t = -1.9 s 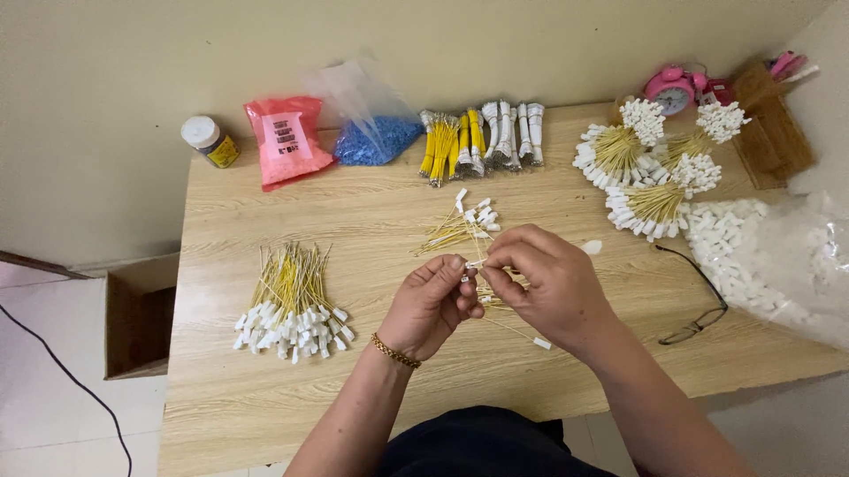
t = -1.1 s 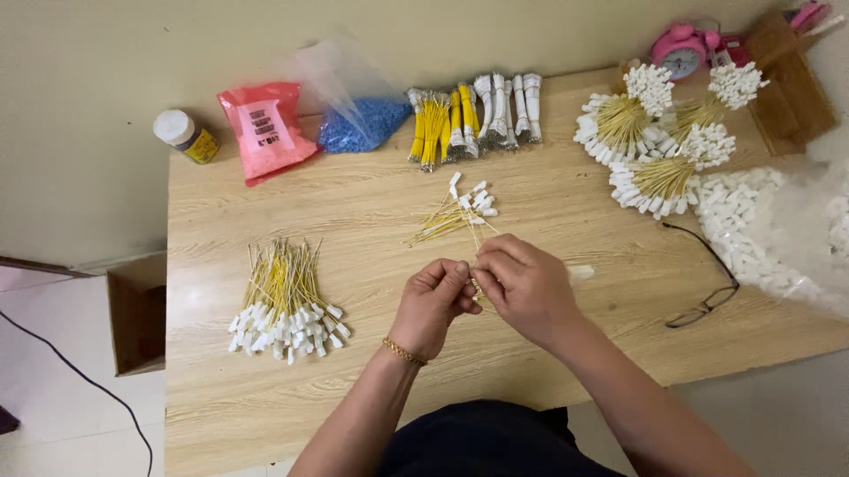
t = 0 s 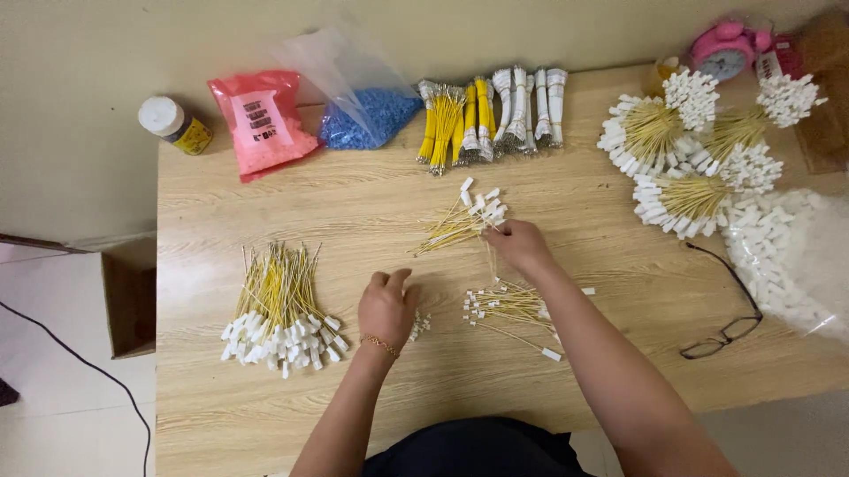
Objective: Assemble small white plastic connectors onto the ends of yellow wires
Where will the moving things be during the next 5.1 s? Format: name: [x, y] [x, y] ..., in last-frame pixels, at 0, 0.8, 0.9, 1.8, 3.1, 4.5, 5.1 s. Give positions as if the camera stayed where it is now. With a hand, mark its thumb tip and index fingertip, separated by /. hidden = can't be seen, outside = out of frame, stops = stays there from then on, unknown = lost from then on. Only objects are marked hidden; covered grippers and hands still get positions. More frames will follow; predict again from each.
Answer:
yellow wire with white plug: [490, 244] [469, 227] [471, 236] [496, 320] [517, 386] [522, 344] [527, 338]
left hand: [414, 287]/[408, 273] [452, 223]/[447, 220] [465, 234]/[469, 230] [443, 291]/[443, 289] [460, 291]/[466, 278] [462, 284]/[468, 273] [465, 285]/[469, 275]
right hand: [487, 235]/[494, 241] [474, 239]/[491, 217] [487, 225]/[495, 202] [461, 279]/[460, 284] [491, 313]/[493, 317] [488, 302]/[493, 311] [494, 299]/[498, 313]

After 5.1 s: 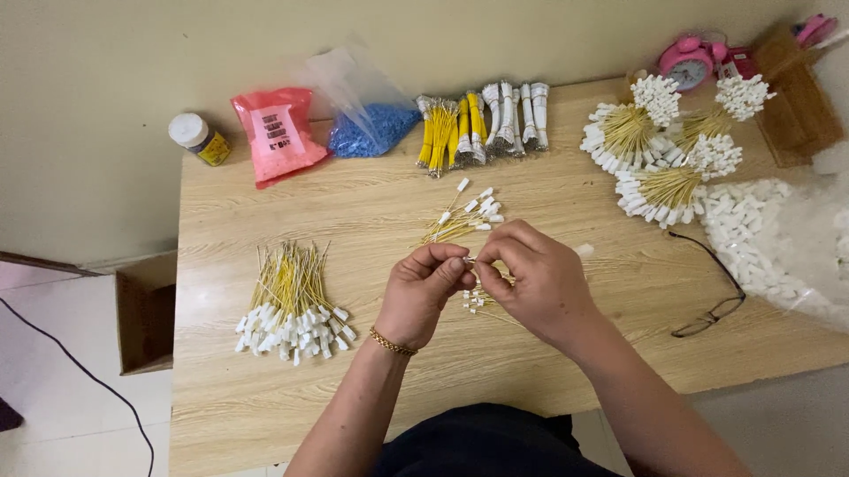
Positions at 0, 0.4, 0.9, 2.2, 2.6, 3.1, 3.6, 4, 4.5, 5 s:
yellow wire with white plug: [508, 270] [493, 280] [523, 272] hidden hidden hidden hidden hidden hidden hidden
yellow wire with white plug: [436, 235] [436, 235] [442, 219] [481, 261] [462, 270] [482, 261] [496, 270] [497, 265] [494, 275] [496, 272]
small white connector: [467, 260] [471, 275] [494, 267] hidden hidden hidden hidden hidden hidden hidden
small white connector: hidden hidden hidden hidden hidden hidden hidden [438, 254] [455, 261] [461, 263]
left hand: [460, 261]/[463, 253] [465, 279]/[466, 274] [442, 228]/[438, 224] [448, 285]/[453, 282] [439, 280]/[441, 282] [440, 283]/[433, 277] [432, 305]/[424, 303] [436, 256]/[430, 249] [446, 260]/[456, 252] [453, 260]/[459, 256]
right hand: [483, 258]/[487, 267] [475, 277]/[482, 278] [486, 293]/[490, 286] [524, 238]/[520, 219] [507, 248]/[505, 228] [458, 258]/[457, 262] [465, 268]/[465, 269] [467, 267]/[467, 261] [464, 268]/[468, 269] [473, 262]/[474, 270]

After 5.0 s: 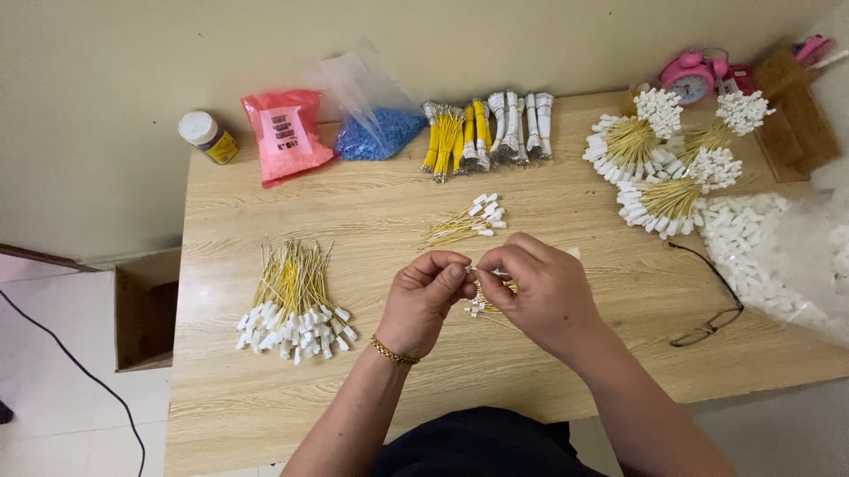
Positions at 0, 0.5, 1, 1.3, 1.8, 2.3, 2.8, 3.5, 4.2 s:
yellow wire with white plug: [507, 276] [510, 269] [512, 271] [514, 274] [513, 270] [524, 279] hidden hidden hidden
yellow wire with white plug: hidden hidden hidden hidden hidden hidden [463, 224] [498, 231] [473, 237]
small white connector: [468, 268] [463, 257] [468, 261] [472, 265] [477, 263] [498, 269] hidden hidden hidden
left hand: [460, 264]/[466, 261] [455, 254]/[461, 251] [457, 259]/[464, 255] [462, 263]/[467, 258] [471, 261]/[474, 258] [466, 252]/[464, 242] [475, 238]/[469, 236] [491, 246]/[492, 241] [458, 245]/[456, 238]
right hand: [483, 266]/[484, 274] [481, 265]/[474, 266] [486, 264]/[493, 265] [488, 265]/[495, 270] [490, 255]/[498, 263] [493, 298]/[503, 298] [506, 276]/[508, 268] [516, 221]/[518, 211] [514, 211]/[519, 203]

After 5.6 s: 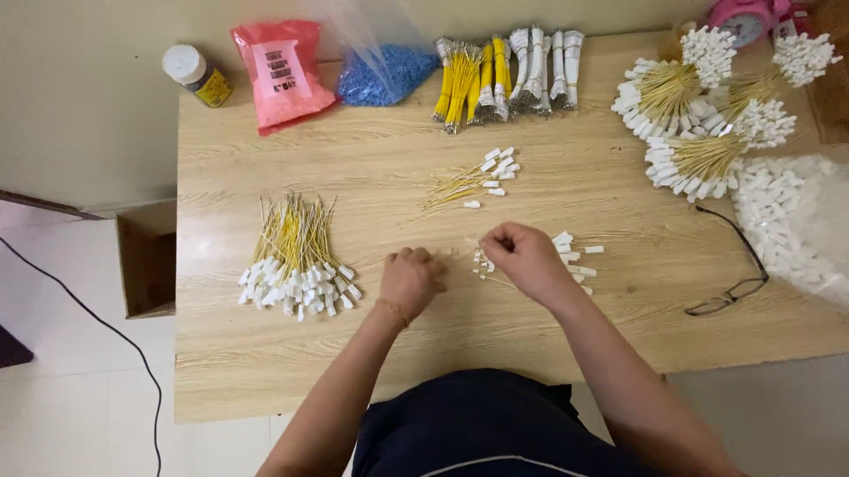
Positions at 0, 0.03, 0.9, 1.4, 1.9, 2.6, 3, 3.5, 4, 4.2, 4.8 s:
yellow wire with white plug: [508, 248] [509, 251] [534, 238] [534, 244] [529, 244] [531, 241] [530, 242] [528, 254] [540, 250] hidden hidden
yellow wire with white plug: [440, 209] [440, 209] [440, 209] [440, 209] [440, 209] [440, 209] [440, 209] [440, 209] [440, 209] [459, 209] [508, 222]
small white connector: hidden hidden [481, 228] [483, 235] [484, 235] [481, 231] [481, 232] [492, 246] [513, 236] hidden hidden
left hand: [441, 283]/[436, 272] [440, 282]/[435, 273] [476, 232]/[483, 216] [476, 230]/[488, 222] [476, 233]/[485, 224] [471, 230]/[482, 221] [473, 230]/[483, 224] [486, 245]/[494, 239] [461, 218]/[458, 210] [459, 214]/[452, 213] [498, 227]/[510, 222]
right hand: [485, 249]/[486, 250] [484, 249]/[485, 251] [504, 240]/[509, 239] [514, 237]/[517, 245] [500, 239]/[504, 242] [503, 237]/[511, 240] [505, 235]/[514, 241] [503, 252]/[510, 254] [500, 269]/[503, 264] [508, 248]/[509, 242] [529, 224]/[523, 204]

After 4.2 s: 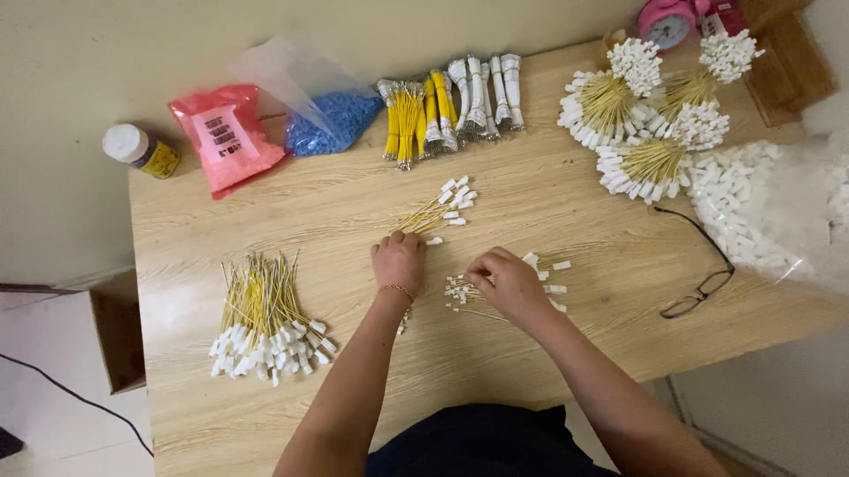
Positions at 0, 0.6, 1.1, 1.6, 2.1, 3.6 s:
yellow wire with white plug: [419, 244] [440, 279] [448, 276] [433, 302] [430, 291] [458, 317]
left hand: [423, 245]/[417, 245] [446, 270]/[458, 261] [402, 272]/[406, 274] [450, 279]/[457, 278] [414, 281]/[415, 280] [417, 275]/[418, 261]
right hand: [469, 279]/[470, 273] [474, 264]/[466, 244] [519, 251]/[512, 233] [480, 276]/[471, 260] [475, 269]/[469, 245] [443, 286]/[441, 285]

